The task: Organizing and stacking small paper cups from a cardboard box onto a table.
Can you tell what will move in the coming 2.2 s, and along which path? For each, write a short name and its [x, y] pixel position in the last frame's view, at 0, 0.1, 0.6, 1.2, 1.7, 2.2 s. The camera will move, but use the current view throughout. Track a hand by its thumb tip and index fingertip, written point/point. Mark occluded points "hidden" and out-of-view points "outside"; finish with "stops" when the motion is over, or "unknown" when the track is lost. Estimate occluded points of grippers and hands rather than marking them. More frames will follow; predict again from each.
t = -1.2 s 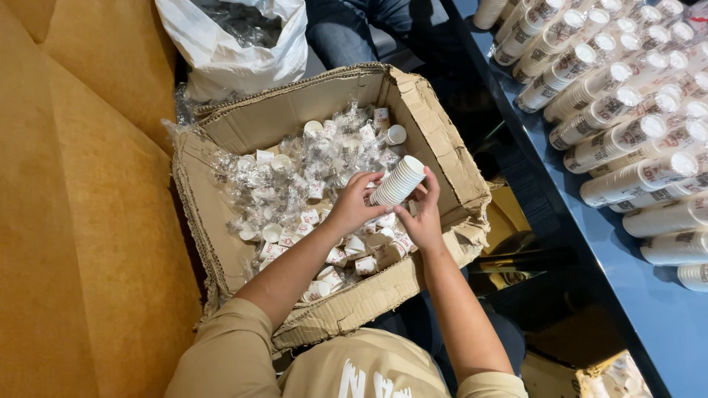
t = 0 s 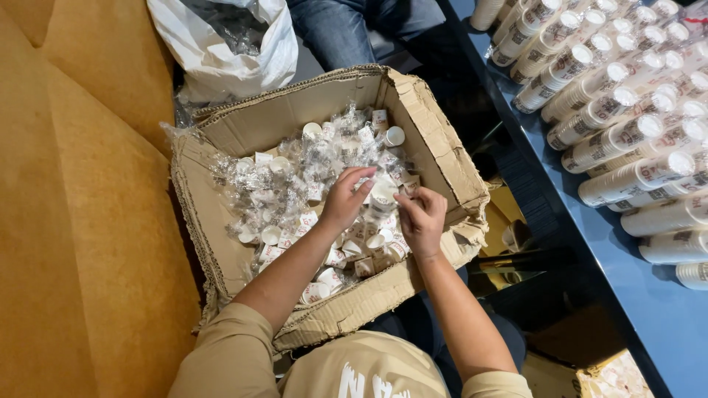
stack of paper cups in a clear plastic sleeve: [383, 197] [385, 198] [395, 210] [374, 241] [358, 223] [349, 225]
left hand: [372, 183]/[374, 171] [373, 184]/[375, 171] [401, 224]/[398, 193] [375, 193]/[379, 192] [329, 169]/[343, 177] [340, 174]/[359, 190]
right hand: [396, 207]/[392, 197] [401, 204]/[400, 197] [418, 195]/[415, 194] [387, 188]/[389, 183] [383, 212]/[373, 189] [364, 224]/[369, 193]

